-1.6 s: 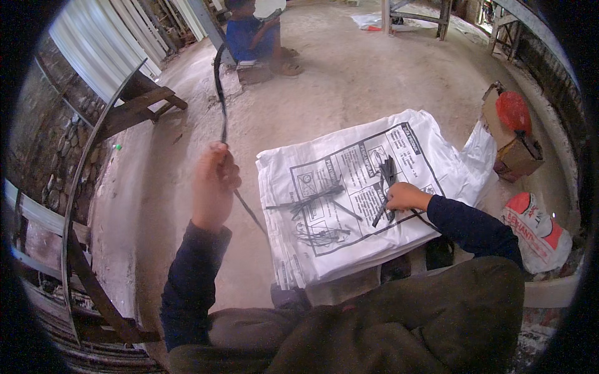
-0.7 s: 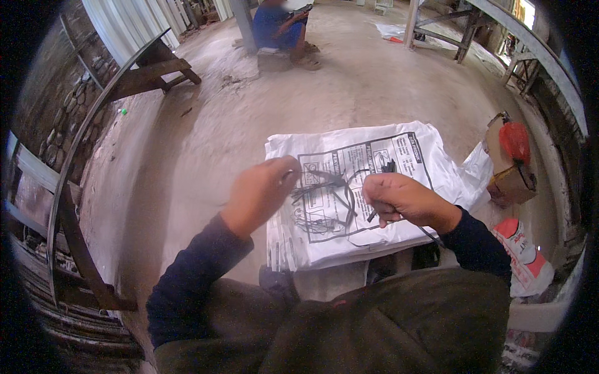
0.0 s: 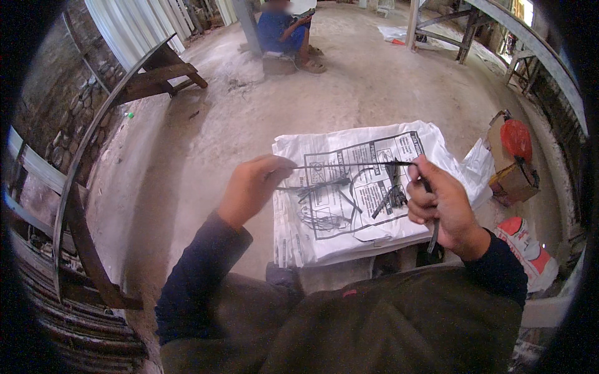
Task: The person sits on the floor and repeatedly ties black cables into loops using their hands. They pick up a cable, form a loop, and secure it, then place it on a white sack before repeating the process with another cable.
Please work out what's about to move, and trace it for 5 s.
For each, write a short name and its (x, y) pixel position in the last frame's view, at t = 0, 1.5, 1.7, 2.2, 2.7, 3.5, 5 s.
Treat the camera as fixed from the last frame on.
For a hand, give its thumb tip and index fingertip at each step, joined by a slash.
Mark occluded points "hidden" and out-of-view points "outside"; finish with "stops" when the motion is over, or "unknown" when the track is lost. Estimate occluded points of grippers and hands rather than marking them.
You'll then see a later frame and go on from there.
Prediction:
black flat cable strip: (379, 164) (357, 149) (354, 158) (334, 162) (337, 171) (343, 179) (359, 179)
left hand: (286, 172)/(290, 167) (354, 216)/(356, 201) (357, 210)/(354, 204) (344, 194)/(342, 202) (342, 193)/(339, 199) (353, 203)/(340, 194) (356, 205)/(345, 156)
right hand: (422, 160)/(415, 179) (364, 183)/(360, 185) (358, 188)/(356, 188) (356, 195)/(354, 180) (353, 216)/(349, 210) (361, 205)/(359, 202) (364, 198)/(359, 189)

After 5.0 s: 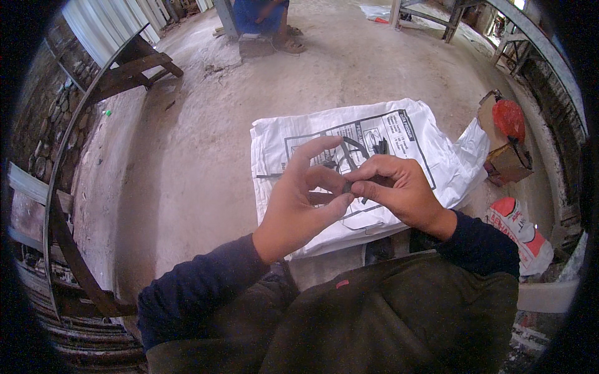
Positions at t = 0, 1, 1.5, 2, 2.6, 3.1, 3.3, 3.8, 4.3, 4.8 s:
black flat cable strip: (350, 166) (343, 172) (351, 185) (349, 184) (341, 185) (332, 178) (335, 185) (372, 176) (336, 183) (348, 189)
left hand: (347, 198)/(332, 140) (341, 192)/(324, 151) (340, 187)/(331, 173) (339, 188)/(338, 174) (336, 186)/(335, 181) (307, 161)/(305, 158) (306, 167)/(303, 162) (337, 201)/(336, 181) (306, 174)/(304, 177) (330, 200)/(323, 202)
right hand: (357, 189)/(350, 178) (356, 191)/(352, 183) (363, 178)/(349, 181) (365, 180)/(347, 178) (351, 192)/(346, 187) (348, 181)/(350, 177) (348, 202)/(342, 192) (363, 174)/(359, 169) (374, 184)/(351, 179) (371, 185)/(368, 170)

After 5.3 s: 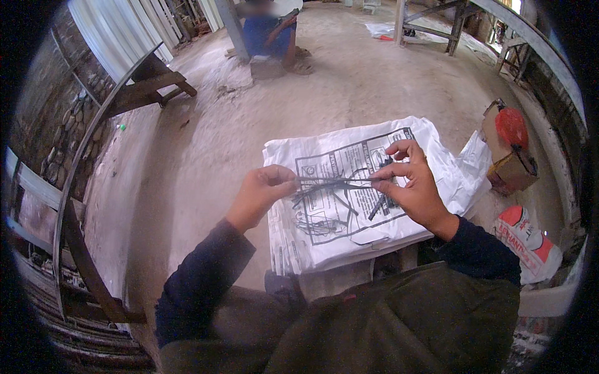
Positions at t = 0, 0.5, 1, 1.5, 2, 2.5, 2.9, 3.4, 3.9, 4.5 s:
black flat cable strip: (337, 182) (338, 203) (365, 208) (332, 208) (357, 198) (338, 181) (333, 196) (357, 204) (324, 204) (360, 202)
left hand: (295, 187)/(295, 186) (306, 194)/(308, 189) (338, 243)/(338, 239) (294, 179)/(292, 177) (338, 222)/(341, 219) (300, 184)/(296, 185) (302, 186)/(300, 186) (332, 241)/(327, 234) (298, 192)/(292, 193) (339, 227)/(341, 224)
right hand: (379, 185)/(380, 177) (367, 234)/(361, 224) (381, 178)/(376, 171) (374, 241)/(365, 231) (371, 188)/(378, 187) (373, 186)/(368, 181) (370, 215)/(362, 209) (375, 187)/(375, 181) (358, 227)/(355, 223) (365, 197)/(372, 194)

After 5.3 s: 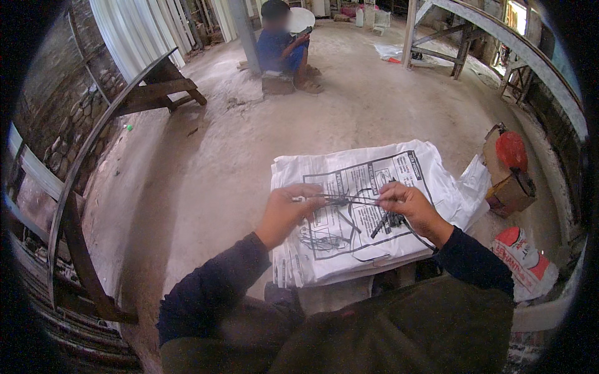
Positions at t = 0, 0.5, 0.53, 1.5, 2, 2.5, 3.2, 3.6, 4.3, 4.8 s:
black flat cable strip: (352, 199) (342, 219) (342, 220) (375, 229) (354, 200) (344, 211) (377, 227) (356, 204) (327, 229) (322, 243)
left hand: (322, 202)/(323, 199) (321, 202)/(313, 206) (323, 203)/(315, 206) (382, 269)/(366, 269) (323, 208)/(327, 206) (314, 203)/(317, 203) (371, 280)/(374, 266) (326, 205)/(330, 204) (300, 215)/(297, 217) (301, 238)/(299, 242)
right hand: (382, 207)/(377, 204) (371, 256)/(362, 249) (370, 257)/(362, 250) (373, 205)/(369, 199) (384, 201)/(380, 199) (381, 224)/(371, 221) (377, 207)/(378, 204) (379, 209)/(382, 207) (351, 243)/(359, 245) (362, 277)/(357, 263)

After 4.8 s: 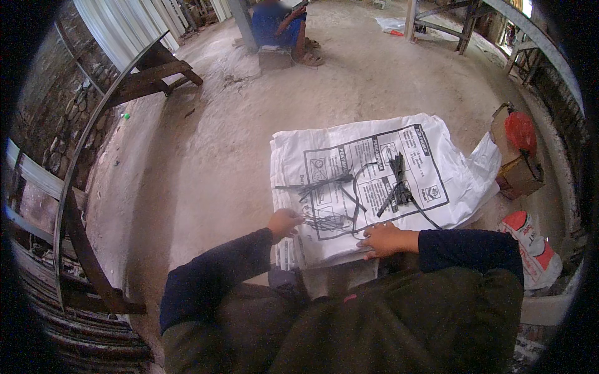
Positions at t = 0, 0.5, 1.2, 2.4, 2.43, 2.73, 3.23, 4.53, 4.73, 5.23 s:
black flat cable strip: (357, 194) (359, 191) (344, 194) (393, 160) (391, 171) (351, 138) (350, 162) (363, 167) (345, 167) (330, 167)
left hand: (303, 218)/(301, 222) (304, 215)/(303, 214) (316, 187)/(323, 184) (353, 201)/(353, 201) (352, 202)/(352, 201) (346, 200)/(343, 196) (351, 203)/(348, 205) (354, 205)/(357, 210) (354, 204)/(356, 209) (348, 200)/(348, 203)
right hand: (368, 258)/(363, 243) (397, 212)/(397, 212) (404, 207)/(404, 206) (367, 215)/(363, 213) (366, 216)/(362, 213) (364, 219)/(363, 208) (363, 217)/(362, 202) (360, 228)/(355, 214) stops

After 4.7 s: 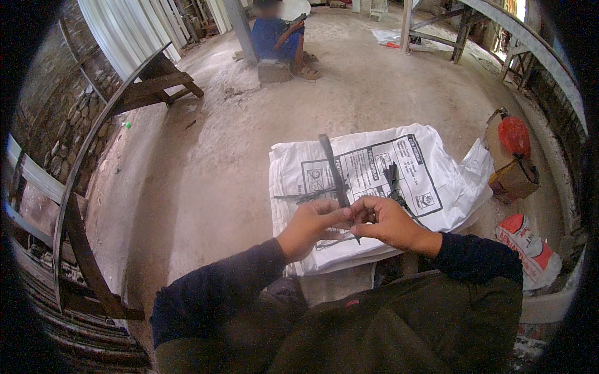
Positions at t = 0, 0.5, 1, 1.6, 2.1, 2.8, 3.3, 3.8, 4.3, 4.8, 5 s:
black flat cable strip: (335, 173) (322, 173) (318, 171) (335, 175) (363, 193) (359, 206) (356, 208) (352, 210) (355, 212) (354, 207) (354, 206)
left hand: (346, 209)/(349, 214) (341, 205)/(341, 209) (342, 209)/(340, 209) (344, 206)/(338, 204) (355, 215)/(342, 199) (354, 219)/(346, 190) (350, 217)/(341, 190) (347, 208)/(331, 188) (347, 212)/(341, 199) (349, 213)/(347, 204) (348, 211)/(345, 205)
right hand: (353, 231)/(348, 217) (352, 228)/(345, 218) (356, 231)/(350, 223) (357, 210)/(357, 213) (363, 220)/(360, 213) (361, 208)/(357, 204) (360, 214)/(361, 210) (359, 207)/(351, 206) (366, 201)/(349, 203) (363, 208)/(355, 206) (361, 211)/(356, 208)

